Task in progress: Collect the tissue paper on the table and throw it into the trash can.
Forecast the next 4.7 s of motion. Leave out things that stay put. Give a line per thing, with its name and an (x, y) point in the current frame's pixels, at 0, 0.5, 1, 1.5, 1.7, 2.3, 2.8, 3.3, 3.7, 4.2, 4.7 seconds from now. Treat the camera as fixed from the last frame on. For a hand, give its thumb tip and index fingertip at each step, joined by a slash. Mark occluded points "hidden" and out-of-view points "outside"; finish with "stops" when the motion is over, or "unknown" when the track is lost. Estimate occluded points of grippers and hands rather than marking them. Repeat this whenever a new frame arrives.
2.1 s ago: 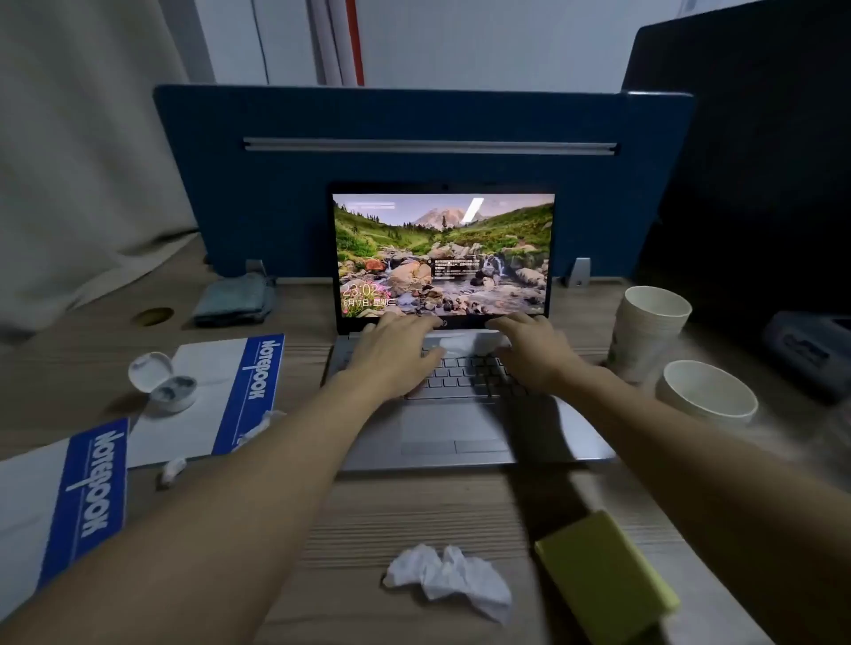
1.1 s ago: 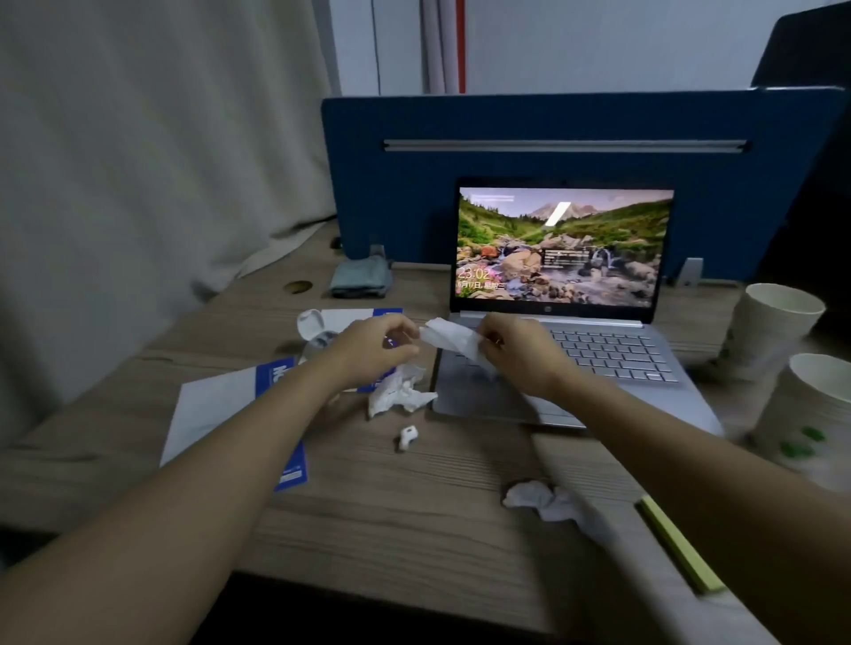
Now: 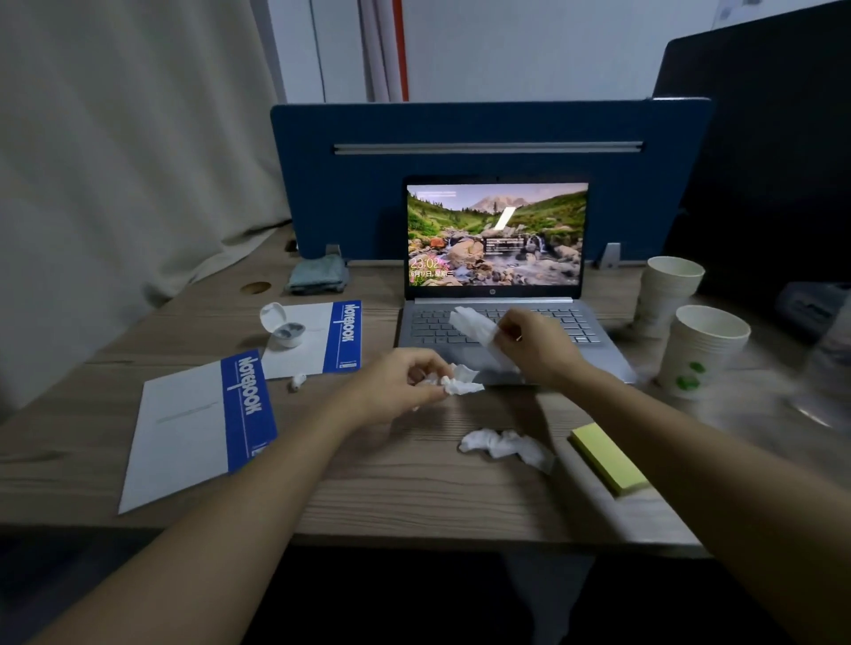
white tissue: (476, 327) (539, 353) (544, 357) (559, 344) (622, 337) outside outside outside outside stops
crumpled white tissue: (456, 382) (506, 433) (494, 374) hidden hidden hidden hidden hidden hidden hidden hidden
crumpled white tissue: (507, 447) (537, 460) (509, 371) hidden hidden hidden hidden hidden hidden hidden hidden
left hand: (451, 392)/(454, 380) (516, 474)/(524, 433) (504, 390)/(497, 380) (551, 361)/(554, 360) (607, 364)/(623, 363) outside outside outside outside outside outside
right hand: (498, 333)/(497, 334) (563, 359)/(564, 363) (571, 368)/(566, 369) (564, 363)/(563, 360) (614, 359)/(619, 356) outside outside outside outside outside outside

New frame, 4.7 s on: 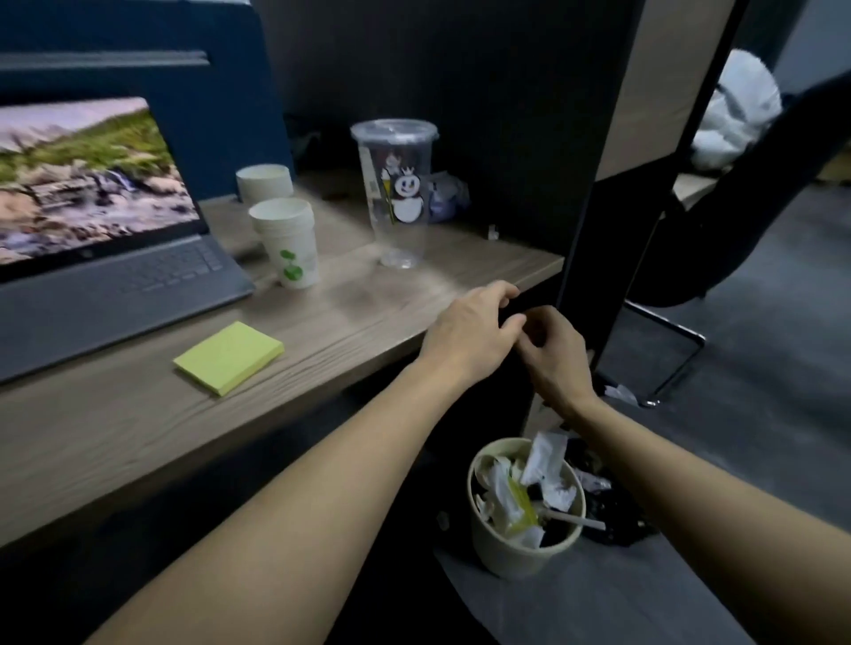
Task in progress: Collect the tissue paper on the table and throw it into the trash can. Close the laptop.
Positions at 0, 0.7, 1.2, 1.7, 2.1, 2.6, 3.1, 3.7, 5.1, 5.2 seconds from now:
silver HP laptop: (96, 246) (96, 246) (96, 246) (96, 246) (96, 246) (98, 262) (56, 254) (64, 288) (77, 292) (75, 287)
left hand: (520, 312)/(515, 288) (148, 283)/(143, 261) (16, 288)/(8, 269) outside outside outside outside outside outside outside
right hand: (513, 324)/(520, 322) (243, 263)/(250, 251) (139, 259)/(152, 244) (116, 232)/(125, 216) (7, 157)/outside outside outside (54, 292)/(60, 278) (152, 319)/(146, 299) (148, 311)/(143, 293)

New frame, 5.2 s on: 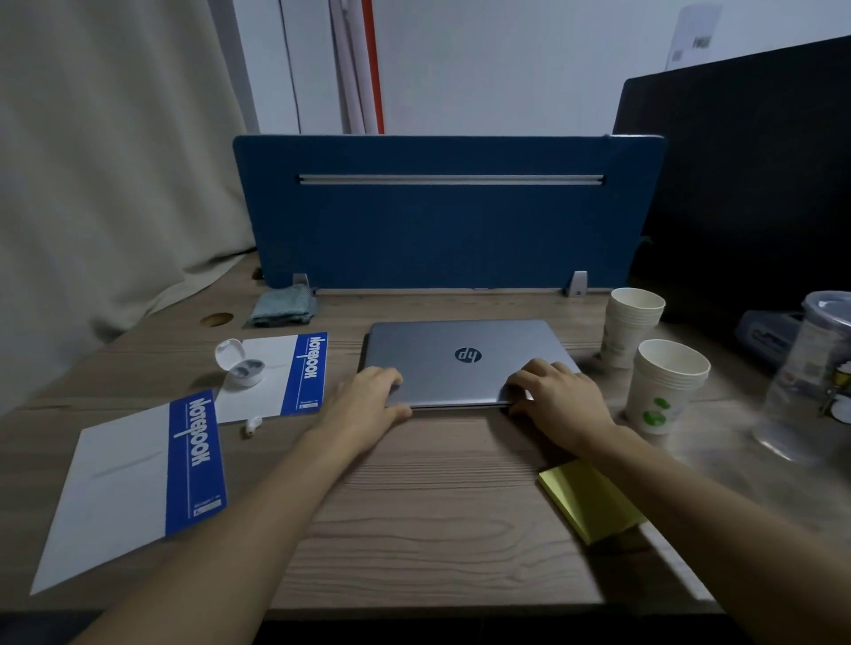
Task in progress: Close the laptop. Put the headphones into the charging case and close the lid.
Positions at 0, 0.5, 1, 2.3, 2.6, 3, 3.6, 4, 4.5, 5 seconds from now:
silver HP laptop: (468, 362) (459, 326) (456, 312) stops
white earbud charging case: (242, 366) (242, 366) (242, 366) (242, 366) (242, 366) (244, 366) (299, 365) (288, 372) (311, 389) (310, 389)
white earbud: (332, 451) (332, 451) (332, 451) (332, 451) (332, 451) (332, 451) (332, 451) (330, 458) (351, 414) (312, 378)
left hand: (413, 404)/(401, 377) (407, 363)/(400, 341) (407, 348)/(400, 329) (336, 412)/(328, 392) (261, 398)/(250, 382) (234, 372)/(220, 365) (307, 376)/(294, 362) (297, 380)/(280, 372) (315, 398)/(304, 379) (259, 418)/(257, 385)
right hand: (510, 402)/(507, 381) (492, 364)/(492, 346) (487, 350)/(487, 332) (441, 416)/(444, 394) (374, 421)/(380, 402) (341, 402)/(347, 384) (363, 397)/(370, 385) (315, 445)/(331, 432) (348, 422)/(346, 414) (315, 382)/(306, 372)

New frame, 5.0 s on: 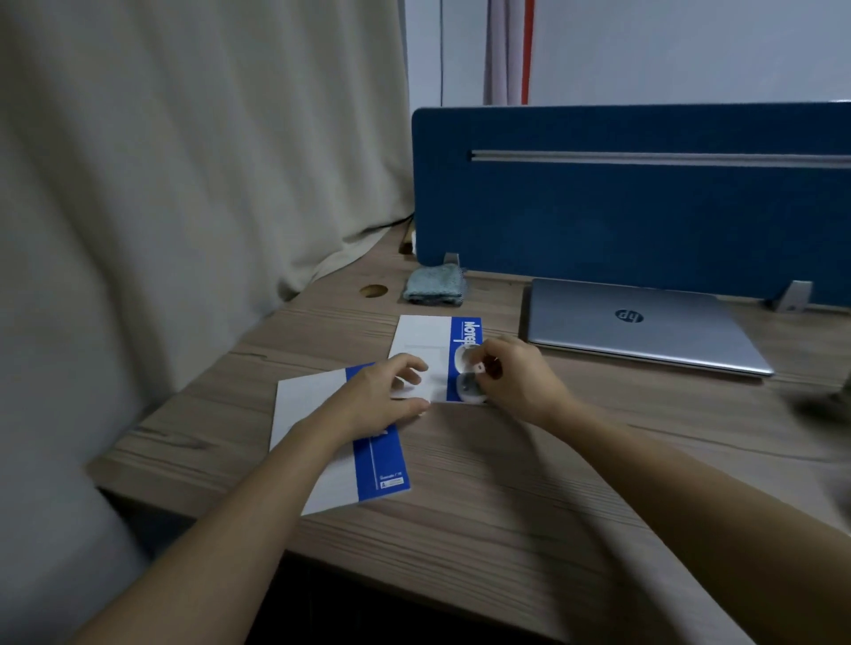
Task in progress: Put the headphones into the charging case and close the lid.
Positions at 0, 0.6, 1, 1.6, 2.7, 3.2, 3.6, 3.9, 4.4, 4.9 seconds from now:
white earbud: (479, 368) (488, 375) (497, 381) (479, 382) (479, 382) (479, 382) (479, 382) (479, 382) hidden hidden
white earbud: hidden (423, 403) (439, 412) (440, 422) (469, 373) (465, 382) (465, 382) (465, 382) hidden hidden
left hand: (430, 402)/(429, 368) (426, 413)/(429, 384) (439, 415)/(441, 406) (451, 430)/(456, 415) (474, 373)/(471, 370) (464, 379)/(454, 364) (458, 348)/(462, 347) (461, 357)/(464, 358) (474, 399)/(475, 366) (478, 384)/(474, 351)
right hand: (483, 374)/(473, 362) (485, 381)/(483, 366) (496, 385)/(498, 374) (509, 394)/(508, 381) (517, 391)/(512, 377) (510, 388)/(505, 375) (498, 357)/(487, 347) (500, 367)/(492, 364) (516, 385)/(506, 378) (528, 385)/(521, 380)

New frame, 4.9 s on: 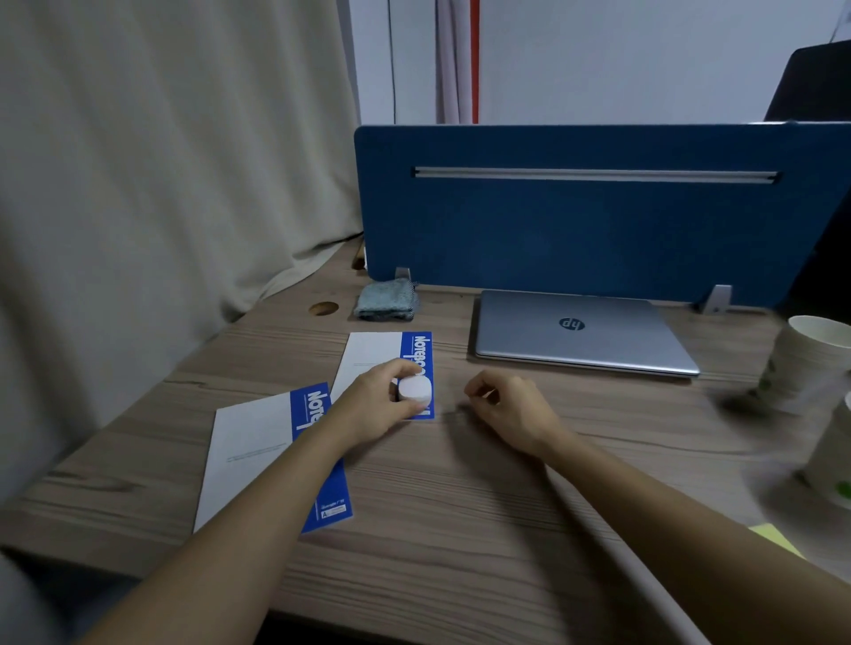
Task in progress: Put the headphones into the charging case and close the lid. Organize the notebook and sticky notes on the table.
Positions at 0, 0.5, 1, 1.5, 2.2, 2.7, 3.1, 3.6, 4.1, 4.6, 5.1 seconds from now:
white earbud charging case: (415, 390) (338, 367) (320, 364) stops
white and blue notebook: (270, 456) (270, 456) (270, 456) (270, 456) (275, 471) (338, 428) (384, 393) (387, 381) (390, 373) (393, 372) (396, 369)
left hand: (425, 400)/(421, 366) (350, 379)/(345, 352) (329, 371)/(327, 352) (312, 383)/(313, 356) (263, 447)/(218, 409) (309, 375)/(304, 375) (355, 359)/(359, 358) (356, 379)/(344, 359) (370, 419)/(353, 357) (374, 428)/(358, 358) (379, 424)/(357, 353)
right hand: (474, 398)/(467, 393) (440, 383)/(435, 379) (436, 380)/(431, 375) (414, 390)/(407, 388) (343, 420)/(345, 419) (400, 397)/(402, 397) (435, 382)/(437, 385) (434, 365)/(434, 367) (435, 354)/(438, 356) (429, 369)/(435, 367) (422, 416)/(425, 367)

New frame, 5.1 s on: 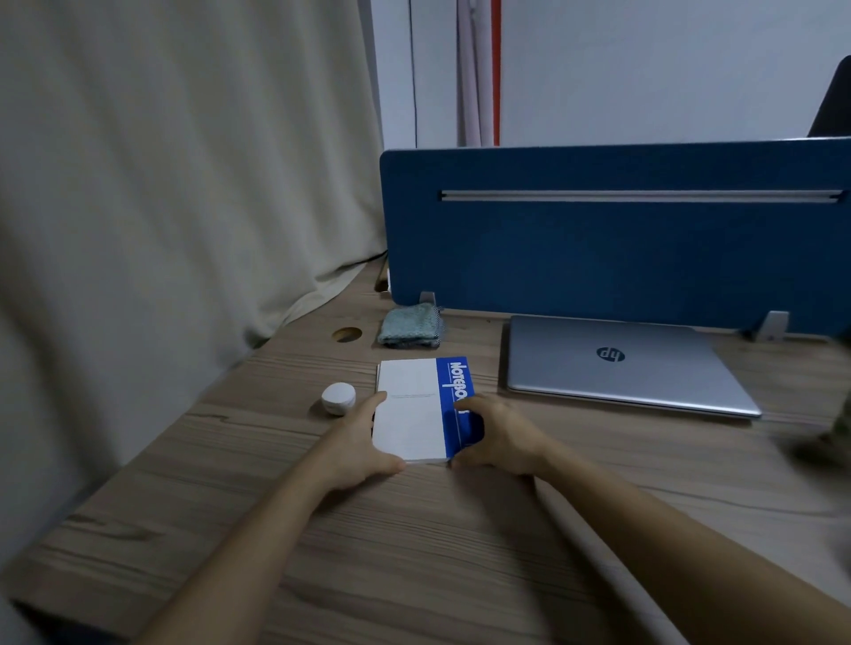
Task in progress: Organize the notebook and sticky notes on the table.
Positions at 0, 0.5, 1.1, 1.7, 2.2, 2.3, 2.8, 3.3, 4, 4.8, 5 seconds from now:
white and blue notebook: (424, 407) (444, 401) (453, 391) (453, 394) (453, 394) (453, 394) (453, 392) (455, 387) (463, 349) (476, 346) (476, 346)
white and blue notebook: (424, 411) (449, 406) (461, 388) hidden hidden hidden hidden hidden hidden hidden hidden
folded blue-green cloth: (410, 326) (410, 326) (410, 326) (414, 320) (408, 327) (399, 329) (384, 338) stops
left hand: (406, 467)/(383, 387) (415, 454)/(411, 390) (415, 432)/(418, 375) (408, 353)/(418, 333) (401, 343)/(407, 341) (394, 345)/(401, 342) (407, 387)/(420, 370) (417, 429)/(426, 406) (420, 383)/(428, 378) (497, 379)/(498, 363) (546, 385)/(540, 366)
right hand: (452, 459)/(454, 402) (464, 451)/(476, 410) (467, 439)/(487, 407) (478, 390)/(488, 374) (477, 375)/(480, 366) (476, 376)/(480, 368) (475, 409)/(483, 391) (466, 435)/(471, 410) (474, 384)/(477, 370) (561, 388)/(565, 364) (617, 388)/(621, 370)

